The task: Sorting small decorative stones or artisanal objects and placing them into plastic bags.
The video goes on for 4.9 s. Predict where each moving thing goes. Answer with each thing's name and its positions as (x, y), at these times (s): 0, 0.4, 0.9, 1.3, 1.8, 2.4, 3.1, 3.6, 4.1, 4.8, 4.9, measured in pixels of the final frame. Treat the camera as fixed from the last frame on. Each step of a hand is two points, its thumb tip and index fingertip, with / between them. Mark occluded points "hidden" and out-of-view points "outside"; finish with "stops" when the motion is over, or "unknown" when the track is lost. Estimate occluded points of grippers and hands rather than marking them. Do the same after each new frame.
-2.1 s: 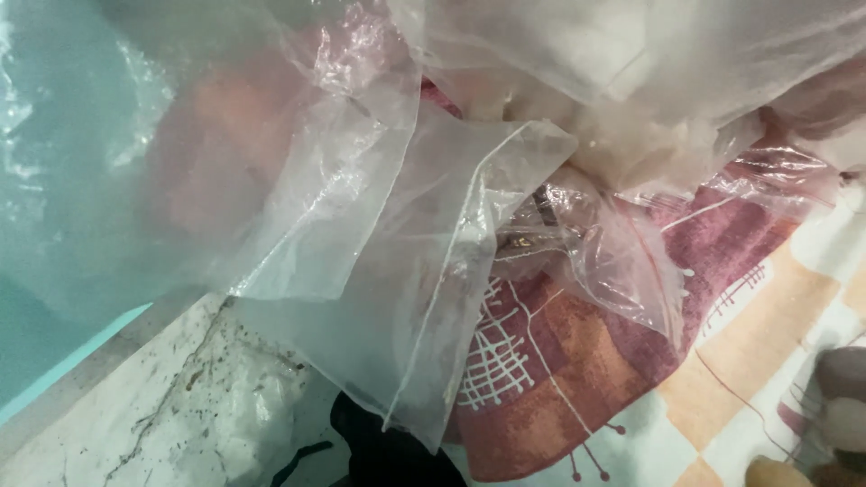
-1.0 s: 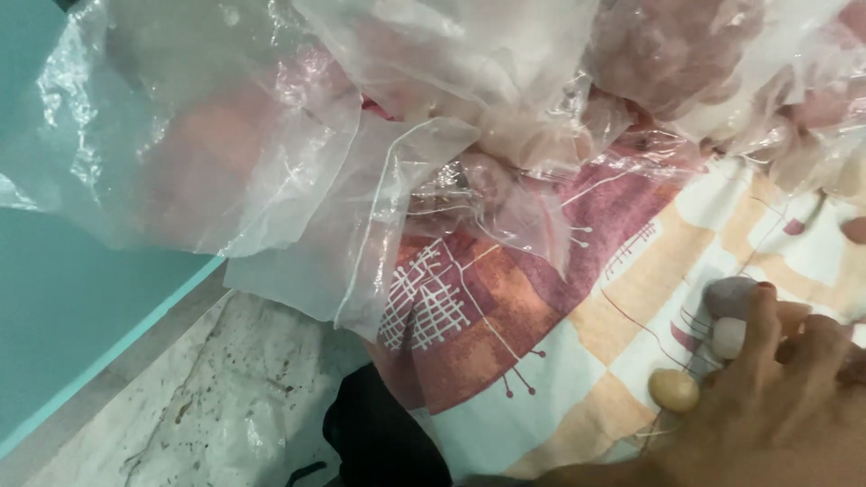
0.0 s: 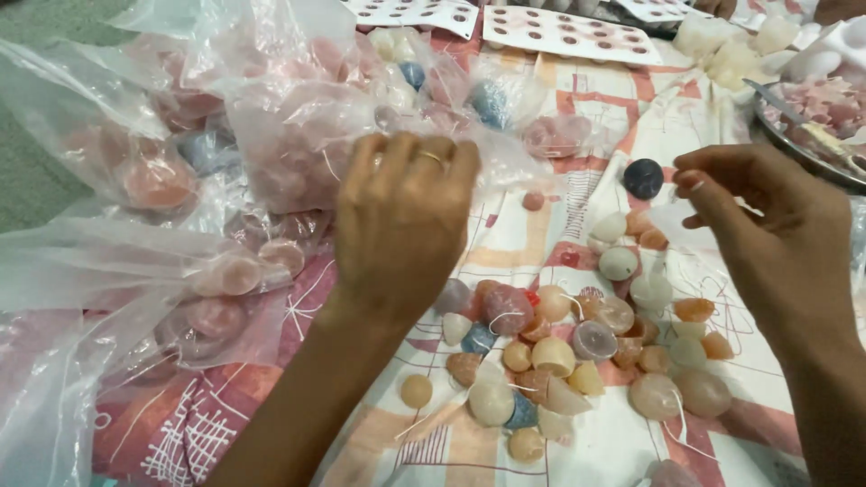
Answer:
small clear zip bag: (498, 165) (529, 256) (505, 269) (496, 261) (510, 203) (547, 243) (546, 286) (527, 252) (528, 235) stops
white dome-shaped piece: (610, 227) (610, 227) (610, 227) (610, 227) (610, 227) (610, 227) (610, 227) (602, 217) (594, 207) (590, 222) (556, 243)
white dome-shaped piece with wick: (618, 262) (618, 262) (618, 262) (618, 262) (618, 262) (618, 262) (618, 262) (618, 262) (618, 262) (630, 240) (633, 235)
left hand: (453, 171)/(461, 149) (502, 232)/(497, 234) (539, 310)/(519, 231) (509, 255)/(502, 254) (507, 213)/(500, 215) (586, 300)/(578, 205) (518, 338)/(563, 255) (522, 306)/(557, 201) (532, 291)/(557, 195) stops
right hand: (689, 181)/(684, 166) (571, 275)/(554, 230) (550, 286)/(533, 249) (548, 267)/(543, 246) (545, 296)/(512, 257) (538, 308)/(516, 294) (557, 338)/(533, 307) (587, 233)/(597, 189) (590, 235)/(602, 204) (572, 245)/(603, 188) (565, 251)/(592, 196)

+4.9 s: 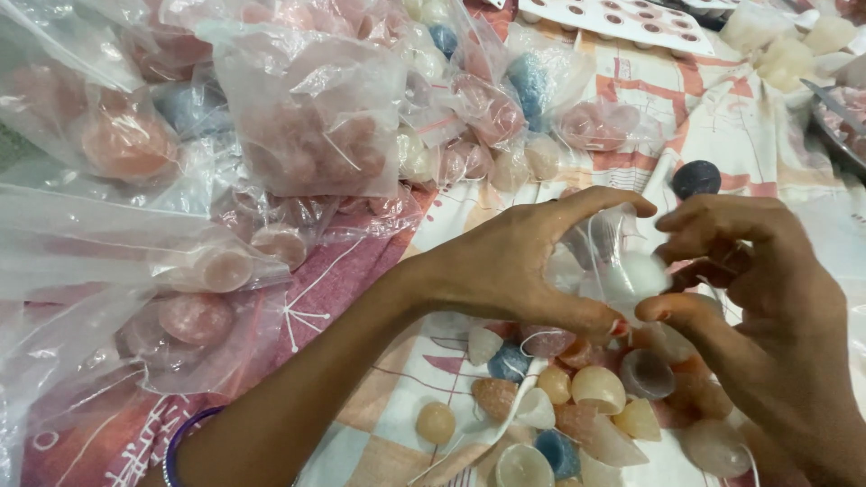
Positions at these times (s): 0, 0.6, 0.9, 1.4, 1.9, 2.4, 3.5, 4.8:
small clear zip bag: (602, 264) (600, 259) (586, 255) (576, 246) (570, 238) (573, 237) (582, 237) (617, 259)
white dome-shaped piece: (636, 277) hidden hidden hidden hidden hidden hidden (555, 278)
white dome-shaped piece with wick: (717, 257) (740, 244) (690, 241) hidden hidden hidden hidden (600, 277)
pale cream dome-shaped piece: (524, 468) (524, 468) (524, 468) (524, 468) (524, 468) (524, 468) (703, 221) (648, 273)
left hand: (602, 342)/(640, 208) (608, 329)/(644, 211) (599, 318)/(636, 205) (588, 295)/(626, 208) (580, 270)/(619, 187) (591, 272)/(621, 192) (595, 281)/(597, 174) (544, 116)/(537, 90)
right hand: (654, 294)/(707, 226) (807, 218)/(764, 214) (694, 265)/(722, 191) (737, 233)/(738, 209) (786, 417)/(752, 385) (810, 398)/(808, 366) (703, 265)/(730, 230) (685, 268)/(676, 240)

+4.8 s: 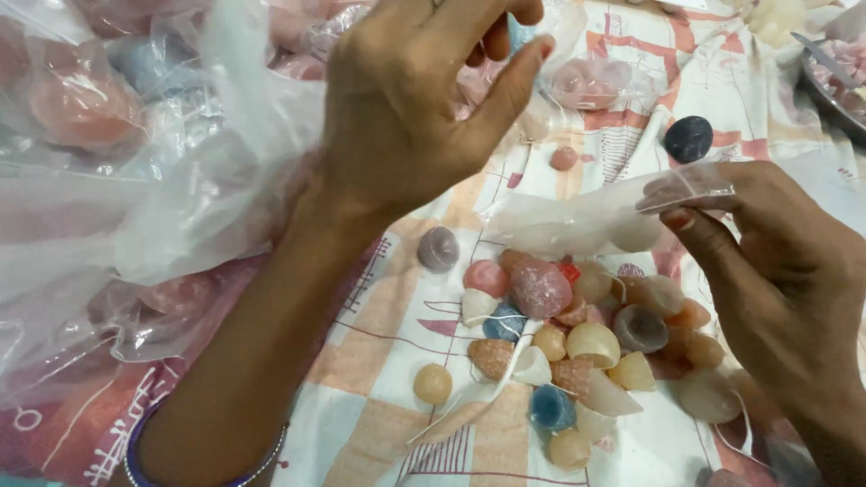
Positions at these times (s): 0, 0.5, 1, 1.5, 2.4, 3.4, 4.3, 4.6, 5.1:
small clear zip bag: (602, 216) (597, 220) (597, 232) (590, 229) (595, 234) (617, 232) (604, 179) (617, 186) (644, 217)
white dome-shaped piece: (539, 238) (545, 235) (544, 242) (541, 241) (550, 249) (566, 248) (554, 238) (571, 244) (605, 263)
white dome-shaped piece with wick: (585, 235) (592, 238) (594, 246) (588, 244) (597, 248) (615, 248) (594, 215) (611, 228) (649, 251)
pale cream dome-shaped piece: (633, 230) (640, 232) (644, 239) (639, 237) (644, 240) (669, 236) (644, 177) (646, 199) (687, 200)
large plastic bag of pink pieces: (230, 169) (230, 169) (200, 290) (42, 84) (91, 101) (226, 41) (176, 13) stops
left hand: (524, 57)/(515, 27) (345, 242)/(286, 150) (208, 317)/(225, 229) (254, 38)/(209, 8) (300, 35)/(262, 6) (336, 103)/outside (578, 90)/(603, 118) (609, 119)/(625, 127) (621, 165)/(634, 139)
right hand: (671, 222)/(662, 193) (666, 217)/(661, 192) (668, 218)/(661, 199) (661, 217)/(653, 197) (664, 215)/(653, 200) (693, 198)/(692, 184) (732, 172)/(743, 171) (740, 173)/(751, 151) (774, 147)/(788, 125)

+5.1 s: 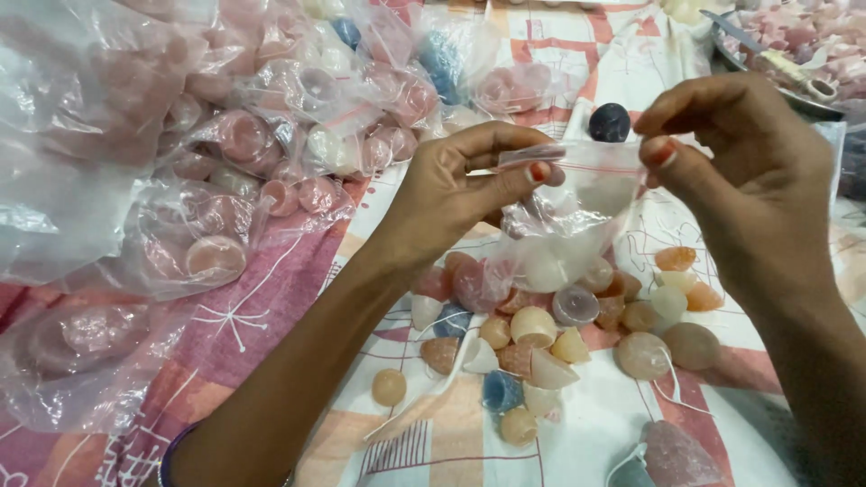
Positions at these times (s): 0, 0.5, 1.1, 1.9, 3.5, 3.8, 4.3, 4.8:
small clear zip bag: (568, 216) (585, 218) (574, 226) (570, 219) (597, 192) (591, 189) (469, 115) (352, 45)
white dome-shaped piece: (544, 264) (586, 267) (549, 260) (539, 265) (535, 253) (531, 251) hidden hidden
white dome-shaped piece with wick: (579, 246) (605, 242) (590, 255) (586, 258) (615, 241) (609, 238) hidden hidden
pale cream dome-shaped piece: (605, 193) (617, 191) (565, 235) (558, 232) (572, 225) (568, 221) hidden hidden
left hand: (536, 176)/(548, 149) (539, 165)/(559, 131) (568, 207)/(584, 182) (562, 186)/(566, 174) (524, 158)/(528, 152) (529, 157)/(528, 161) (518, 183)/(498, 172) (518, 197)/(506, 219)
right hand: (656, 139)/(666, 117) (671, 145)/(676, 142) (639, 168)/(671, 125) (629, 170)/(639, 167) (679, 141)/(688, 144) (670, 135)/(681, 133) unknown

